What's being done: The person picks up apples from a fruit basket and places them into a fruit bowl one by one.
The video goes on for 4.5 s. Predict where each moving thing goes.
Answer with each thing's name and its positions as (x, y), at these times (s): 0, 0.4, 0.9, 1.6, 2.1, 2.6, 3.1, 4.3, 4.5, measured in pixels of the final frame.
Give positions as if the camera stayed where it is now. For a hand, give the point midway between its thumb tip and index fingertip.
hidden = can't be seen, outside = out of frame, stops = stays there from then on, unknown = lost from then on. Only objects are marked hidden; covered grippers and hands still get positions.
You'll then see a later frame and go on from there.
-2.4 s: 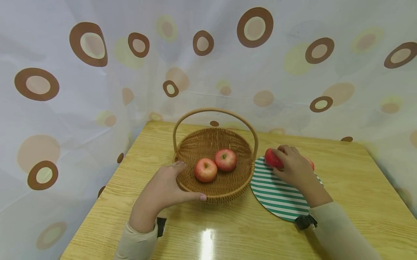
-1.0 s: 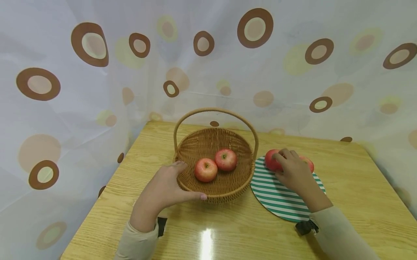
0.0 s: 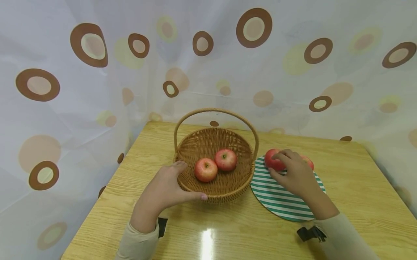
right hand: (273, 163) (268, 166) (261, 170) (247, 174) (239, 174) (234, 172) (228, 171) (223, 163) (224, 162)

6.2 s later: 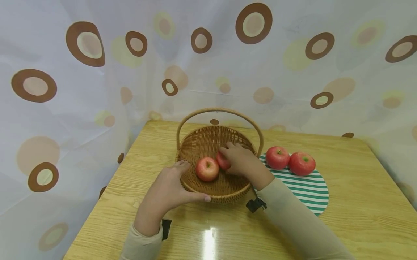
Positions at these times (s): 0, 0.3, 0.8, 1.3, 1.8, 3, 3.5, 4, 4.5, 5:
pinkish-red apple: (227, 159) (226, 159) (226, 160) (226, 161) (226, 158) (228, 161) (232, 164) (246, 163) (255, 163) (268, 166)
right hand: (226, 160) (226, 161) (226, 161) (226, 161) (227, 158) (228, 161) (232, 164) (246, 164) (254, 163) (266, 166)

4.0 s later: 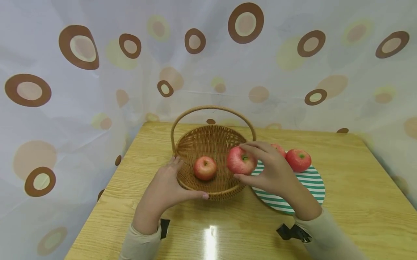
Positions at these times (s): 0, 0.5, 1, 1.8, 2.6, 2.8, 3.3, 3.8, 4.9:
pinkish-red apple: (242, 161) (251, 160) (263, 163) (287, 168) (299, 174) (300, 174) (302, 177) (303, 179) (303, 180)
right hand: (242, 162) (250, 161) (261, 163) (285, 167) (295, 171) (297, 171) (300, 173) (300, 176) (301, 177)

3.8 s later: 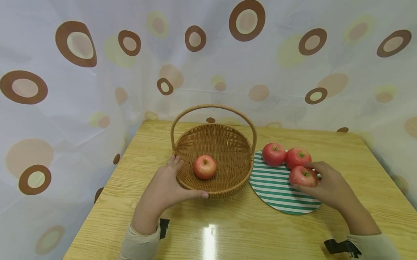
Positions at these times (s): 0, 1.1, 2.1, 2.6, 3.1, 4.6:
right hand: (301, 175) (301, 176) (299, 174) (290, 174) (280, 172) (234, 168)

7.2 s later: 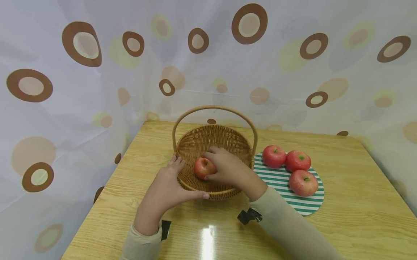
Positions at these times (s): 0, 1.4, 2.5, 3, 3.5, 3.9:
red-yellow apple: (205, 168) (206, 174) (207, 178) (210, 169) (219, 165) (225, 164)
right hand: (207, 166) (206, 172) (207, 178) (211, 168) (218, 166) (225, 164)

